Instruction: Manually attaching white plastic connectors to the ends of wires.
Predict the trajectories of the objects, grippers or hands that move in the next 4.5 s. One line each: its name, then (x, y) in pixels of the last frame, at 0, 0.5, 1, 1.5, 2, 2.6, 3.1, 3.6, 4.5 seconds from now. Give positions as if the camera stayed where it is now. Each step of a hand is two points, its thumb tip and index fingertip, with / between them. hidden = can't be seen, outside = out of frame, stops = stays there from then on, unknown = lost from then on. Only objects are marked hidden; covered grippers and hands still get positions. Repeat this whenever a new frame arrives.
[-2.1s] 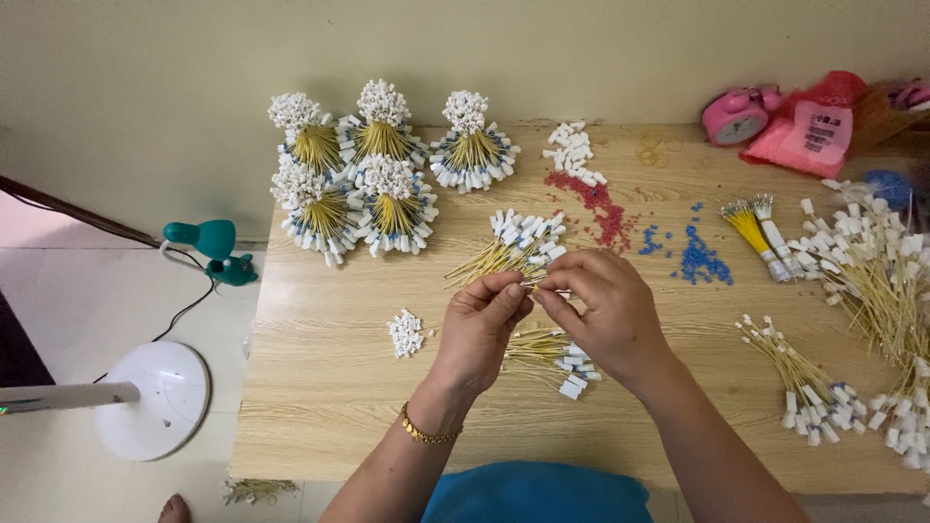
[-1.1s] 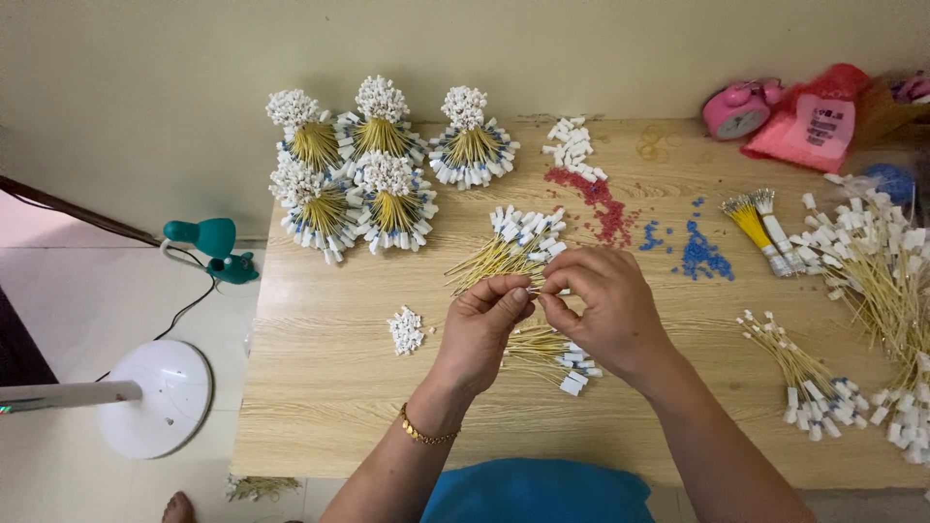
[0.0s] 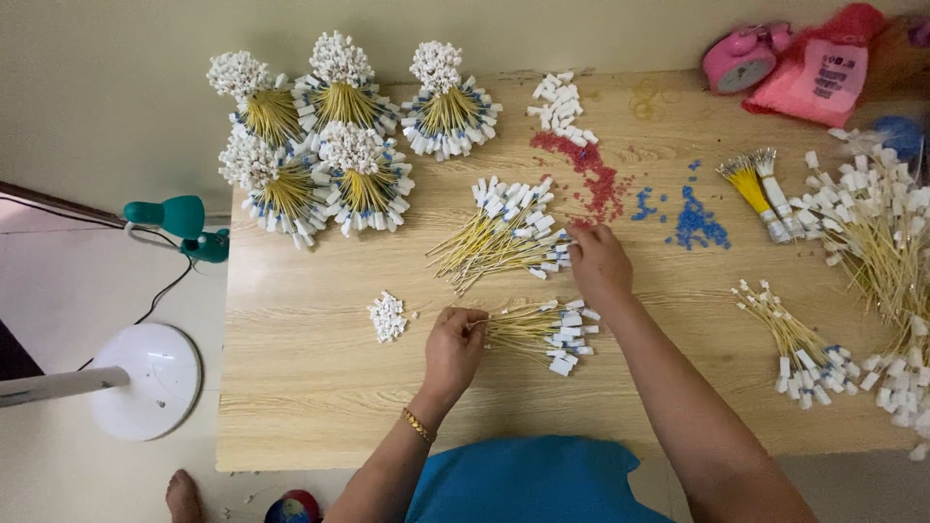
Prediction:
yellow wire with white and blue end: hidden (526, 254) (529, 257) (551, 271) (550, 288) (556, 283) (548, 288) (555, 300) (549, 290)
left hand: (482, 326)/(484, 318) (497, 278)/(499, 270) (529, 258)/(526, 238) (491, 283)/(496, 286) (509, 291)/(516, 293) (502, 286)/(513, 280) (501, 288)/(507, 286) (415, 332)/(392, 306) (485, 276)/(499, 270)
right hand: (571, 246)/(571, 230) (566, 255)/(566, 240) (556, 266)/(562, 251) (596, 277)/(608, 258) (521, 295)/(521, 284) (528, 284)/(529, 282) (525, 295)/(529, 291) (536, 303)/(539, 304) (526, 293)/(527, 297)

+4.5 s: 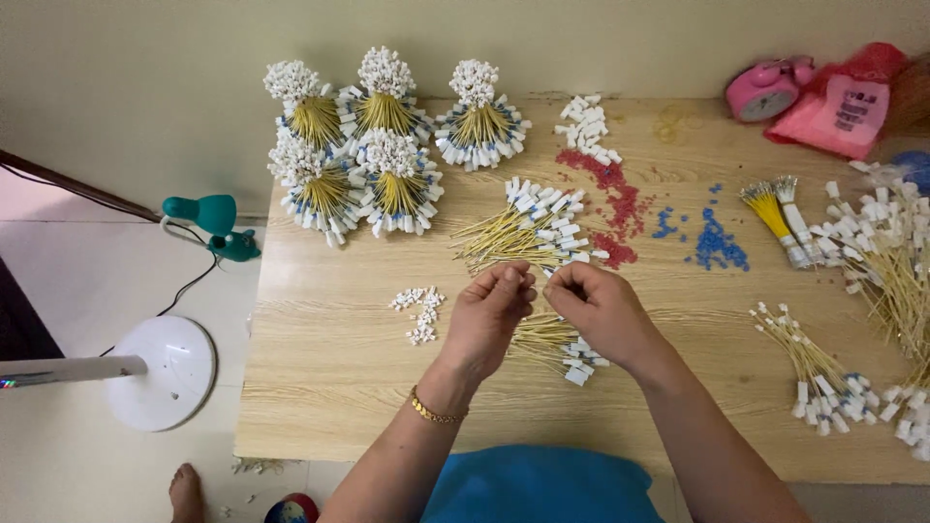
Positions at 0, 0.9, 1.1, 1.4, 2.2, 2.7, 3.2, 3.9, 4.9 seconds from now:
yellow wire with white and blue end: hidden hidden hidden hidden hidden hidden hidden (506, 248) (568, 289)
small white plastic connector: (525, 275) (542, 287) (541, 287) (542, 287) (534, 287) (535, 288) (529, 293) hidden hidden
left hand: (512, 273)/(524, 268) (533, 287)/(543, 287) (529, 284)/(539, 289) (530, 283)/(541, 289) (519, 281)/(532, 276) (523, 287)/(529, 275) (523, 293)/(527, 286) (494, 285)/(491, 276) (538, 291)/(540, 296)
right hand: (550, 291)/(551, 295) (555, 287)/(554, 297) (554, 287)/(555, 293) (554, 284)/(558, 294) (552, 294)/(556, 296) (549, 297)/(557, 299) (537, 297)/(542, 300) (535, 242)/(539, 233) (545, 295)/(552, 285)

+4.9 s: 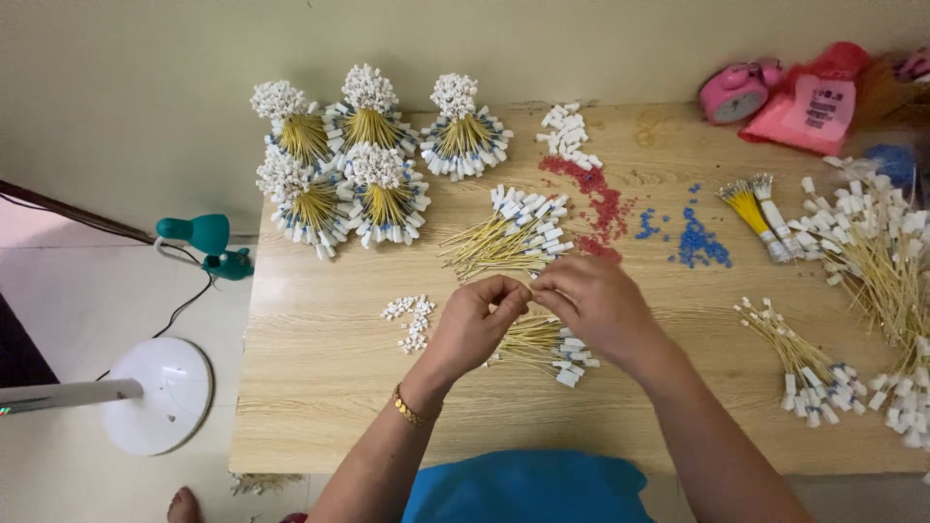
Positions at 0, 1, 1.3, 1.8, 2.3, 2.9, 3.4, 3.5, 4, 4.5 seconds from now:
yellow wire with white and blue end: (555, 292) (558, 292) (552, 298) (560, 293) (552, 291) (562, 277) (560, 283) (560, 287) (537, 306) (539, 300)
left hand: (526, 295)/(529, 300) (515, 290)/(517, 294) (506, 292)/(500, 296) (514, 292)/(522, 298) (519, 291)/(520, 298) (511, 284)/(522, 280) (515, 287)/(524, 283) (516, 288)/(524, 286) (499, 305)/(506, 311) (439, 310)/(434, 311)
right hand: (533, 299)/(540, 289) (534, 290)/(540, 285) (529, 301)/(532, 300) (534, 295)/(535, 293) (527, 297)/(529, 291) (540, 279)/(538, 282) (536, 285)/(535, 286) (534, 287)/(535, 288) (517, 309)/(520, 312) (517, 303)/(520, 309)

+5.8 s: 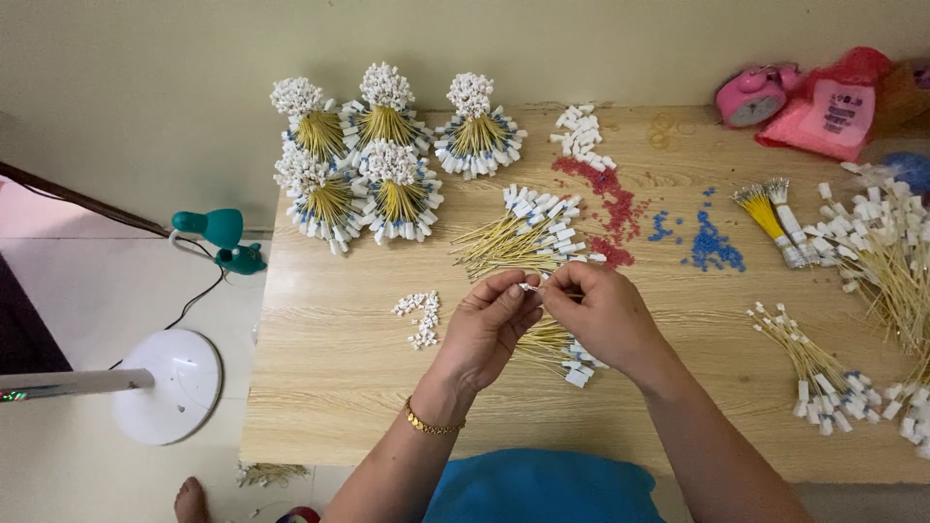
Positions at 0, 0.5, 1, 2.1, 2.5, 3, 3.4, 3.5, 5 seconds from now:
yellow wire with white and blue end: (567, 293) (567, 291) (566, 295) (562, 296) (547, 302) (539, 302) stops
yellow wire with white and blue end: hidden hidden hidden hidden hidden hidden (556, 245) (552, 240) (560, 285)
left hand: (512, 288)/(519, 276) (513, 287)/(520, 275) (513, 287)/(519, 276) (519, 296)/(527, 285) (511, 304)/(515, 295) (489, 321)/(494, 314) (494, 300)/(492, 282) (498, 288)/(489, 266) (521, 291)/(524, 284)
right hand: (544, 293)/(550, 296) (542, 290)/(547, 298) (539, 294)/(548, 297) (537, 294)/(541, 301) (526, 302)/(531, 306) (585, 255)/(584, 249) (593, 254)/(596, 246) (597, 246)/(601, 237) (548, 287)/(548, 282)

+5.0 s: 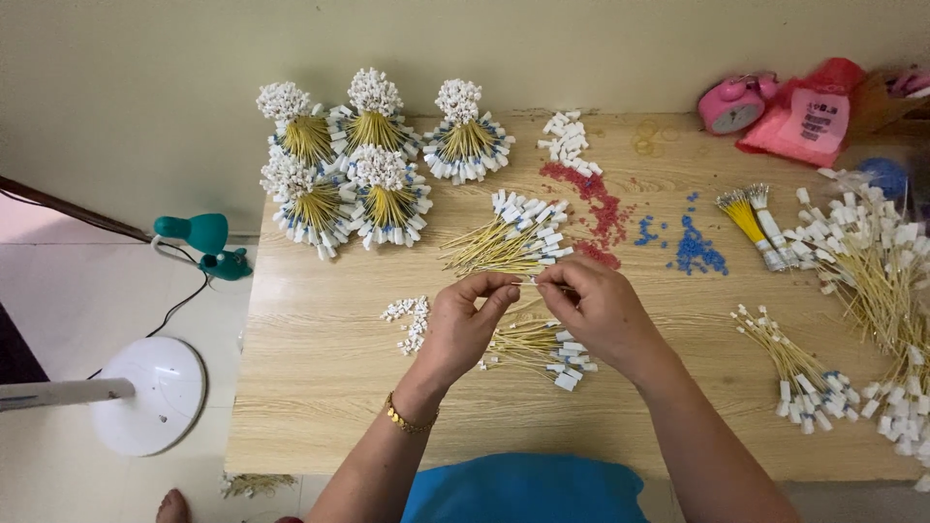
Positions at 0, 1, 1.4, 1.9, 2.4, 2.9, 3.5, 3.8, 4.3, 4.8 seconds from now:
yellow wire with white and blue end: (554, 285) (561, 284) (550, 293) (553, 299) (555, 296) (555, 291) (570, 299) stops
small white plastic connector: hidden hidden hidden hidden hidden (501, 287) (532, 293) (529, 295) stops
left hand: (515, 292)/(517, 284) (516, 290)/(523, 285) (509, 295)/(515, 295) (430, 300)/(419, 287) (448, 301)/(442, 295) (499, 290)/(501, 278) (517, 295)/(526, 293) (519, 297)/(526, 300) (513, 296)/(521, 295) (511, 296)/(519, 286)
right hand: (541, 287)/(542, 282) (540, 286)/(538, 289) (529, 298)/(530, 301) (538, 303)/(538, 305) (537, 302)/(537, 305) (534, 297)/(535, 301) (547, 301)/(548, 301) stops

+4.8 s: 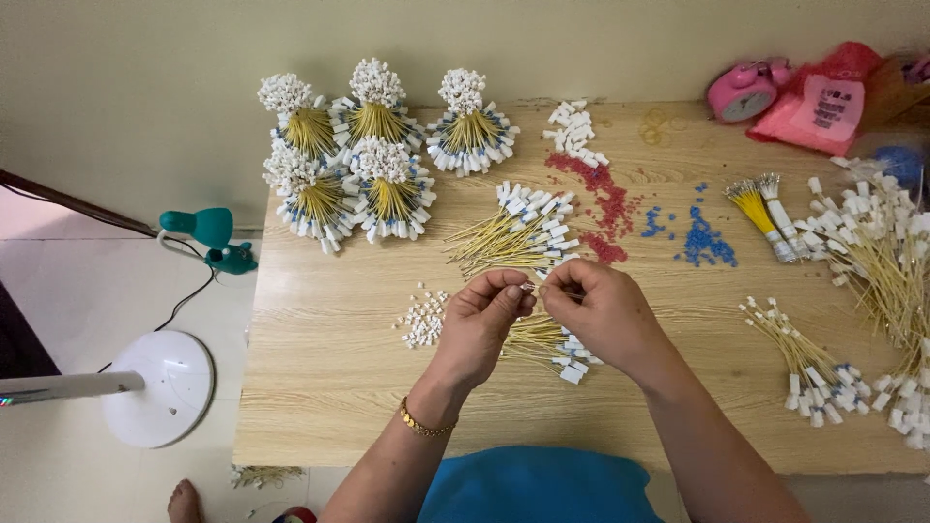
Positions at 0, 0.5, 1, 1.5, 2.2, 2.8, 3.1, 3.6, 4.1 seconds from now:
yellow wire with white and blue end: (568, 292) (569, 292) (559, 296) (534, 293) (533, 297) stops
yellow wire with white and blue end: hidden hidden hidden hidden (539, 275) (549, 282) (559, 283) stops
left hand: (514, 290)/(522, 280) (518, 292)/(526, 283) (523, 303)/(530, 296) (494, 321)/(498, 314) (545, 284)/(542, 268) (519, 289)/(523, 294) (514, 282)/(527, 283) (515, 286)/(523, 283) (516, 290)/(520, 287)
right hand: (545, 295)/(549, 297) (545, 297)/(552, 295) (537, 300)/(543, 302) (567, 277)/(573, 268) (566, 284)/(569, 273) (560, 290)/(564, 271) (542, 288)/(544, 284) (544, 287)/(547, 290) (541, 291)/(546, 297)

